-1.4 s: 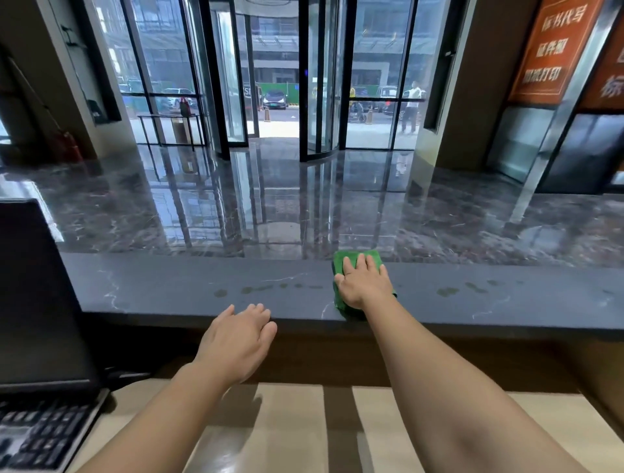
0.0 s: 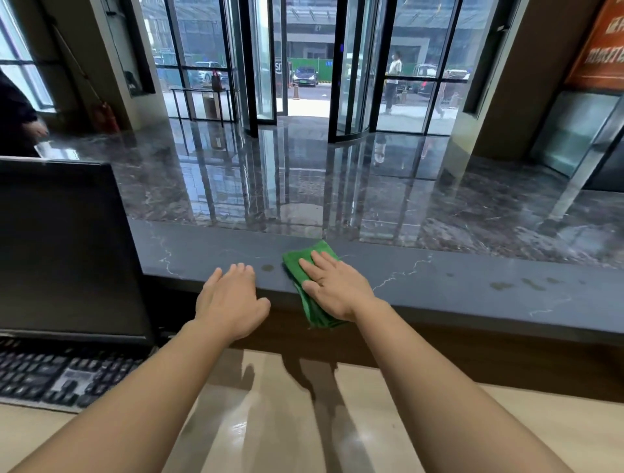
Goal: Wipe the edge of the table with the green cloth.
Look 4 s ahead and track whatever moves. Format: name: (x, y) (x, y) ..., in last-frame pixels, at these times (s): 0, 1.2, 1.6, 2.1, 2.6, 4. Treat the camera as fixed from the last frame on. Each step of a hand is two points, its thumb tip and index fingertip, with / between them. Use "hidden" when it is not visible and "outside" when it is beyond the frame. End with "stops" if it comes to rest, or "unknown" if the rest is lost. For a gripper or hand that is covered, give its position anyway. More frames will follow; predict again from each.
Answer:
green cloth: (315, 281) (239, 249) (313, 251) (211, 260) (356, 281) (303, 292)
left hand: (263, 294)/(252, 284) (203, 303)/(205, 265) (202, 302)/(204, 260) (183, 311)/(185, 266) (225, 312)/(220, 268) (286, 338)/(286, 287)
right hand: (305, 277)/(301, 254) (230, 247)/(230, 231) (297, 246)/(307, 228) (190, 266)/(194, 243) (342, 279)/(346, 256) (299, 305)/(291, 270)

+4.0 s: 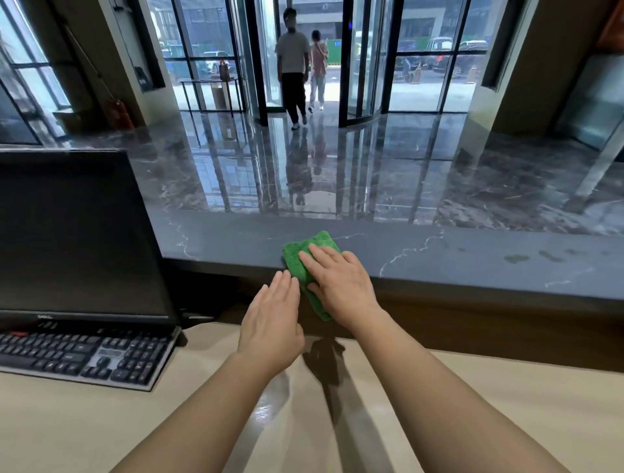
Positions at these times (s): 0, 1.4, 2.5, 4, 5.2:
green cloth: (313, 269) (432, 241) (453, 261) (586, 283) outside
left hand: (298, 312)/(296, 264) (401, 257)/(395, 244) (382, 261)/(383, 260) (486, 256)/(465, 243) (531, 268)/(533, 247)
right hand: (309, 281)/(301, 248) (419, 233)/(418, 215) (438, 258)/(433, 234) (584, 308)/(566, 279) outside

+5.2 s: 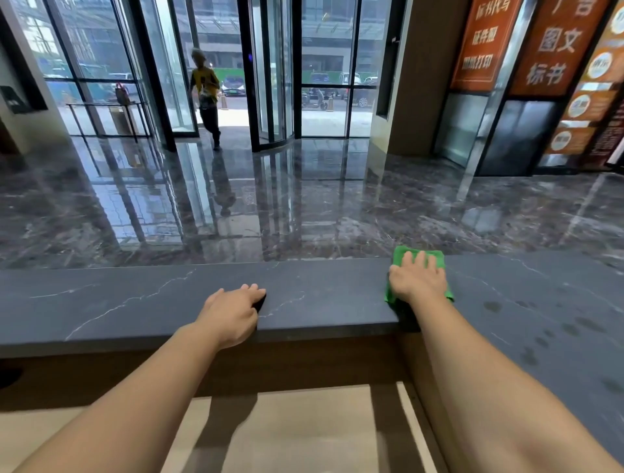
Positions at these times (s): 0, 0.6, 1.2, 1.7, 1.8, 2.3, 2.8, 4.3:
green cloth: (417, 274) (353, 299) (304, 308) (314, 318) (348, 317) (363, 310) (366, 289) (456, 279)
left hand: (246, 304)/(264, 280) (249, 301)/(259, 278) (203, 319)/(219, 291) (232, 315)/(244, 278) (254, 311)/(268, 275) (295, 316)/(310, 286) (341, 302)/(360, 276) (444, 303)/(440, 279)
right hand: (397, 266)/(412, 251) (333, 291)/(337, 267) (279, 293)/(298, 274) (316, 337)/(296, 298) (347, 332)/(331, 293) (351, 330)/(346, 284) (354, 274)/(357, 255) (455, 273)/(446, 252)

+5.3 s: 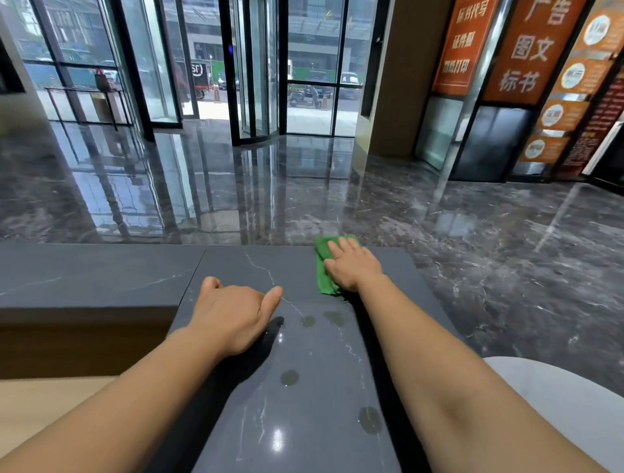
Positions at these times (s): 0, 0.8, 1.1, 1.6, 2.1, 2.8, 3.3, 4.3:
green cloth: (336, 262) (289, 280) (379, 284) (375, 314) (349, 329) (362, 377) (391, 377) (339, 424)
left hand: (279, 282)/(250, 319) (306, 310)/(262, 341) (305, 301)/(264, 335) (285, 329)/(243, 356) (272, 394)/(235, 401) (268, 450)/(251, 414) (302, 454)/outside outside/(251, 463)
right hand: (331, 258)/(331, 239) (277, 285)/(280, 258) (372, 280)/(375, 257) (361, 311)/(371, 283) (340, 328)/(345, 294) (340, 372)/(363, 333) (380, 379)/(386, 331) (321, 424)/(331, 364)

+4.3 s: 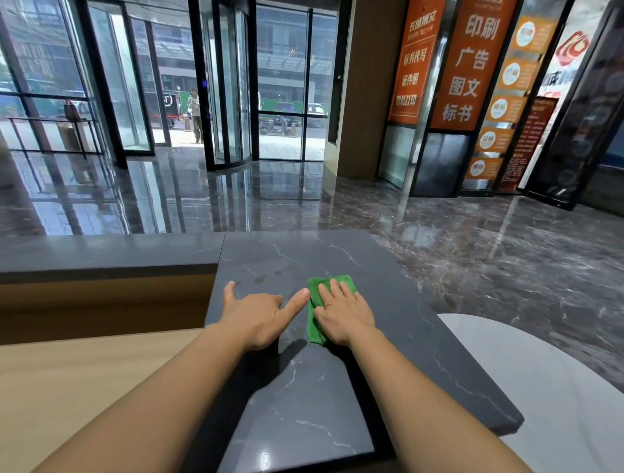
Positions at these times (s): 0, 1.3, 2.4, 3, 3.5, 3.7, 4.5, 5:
green cloth: (330, 306) (368, 330) (413, 367) (401, 384) (401, 344) (408, 322) (337, 271) (238, 263)
left hand: (307, 289)/(286, 314) (337, 386)/(288, 347) (325, 367)/(309, 328) (311, 375)/(299, 327) (318, 369)/(311, 323) (303, 349)/(299, 309) (213, 262)/(222, 279) (193, 262)/(208, 284)
right hand: (320, 303)/(323, 279) (362, 330)/(362, 299) (411, 368)/(396, 331) (378, 377)/(404, 344) (395, 342)/(394, 311) (397, 319)/(408, 301) (327, 269)/(338, 255) (225, 261)/(229, 243)

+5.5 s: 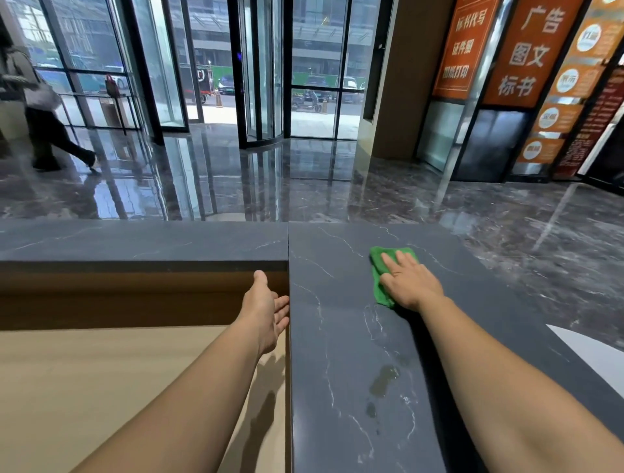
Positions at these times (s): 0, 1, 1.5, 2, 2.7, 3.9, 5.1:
green cloth: (393, 275) (346, 292) (412, 293) (300, 307) (446, 313) (473, 367) (516, 438)
left hand: (260, 273)/(275, 293) (250, 280)/(275, 306) (252, 292)/(276, 319) (237, 304)/(268, 333) (246, 319)/(274, 345) (236, 360)/(273, 388) (246, 387)/(273, 398)
right hand: (386, 274)/(384, 252) (341, 295)/(329, 268) (393, 290)/(404, 268) (288, 315)/(280, 283) (425, 311)/(437, 286) (458, 370)/(463, 332) (489, 432)/(503, 385)

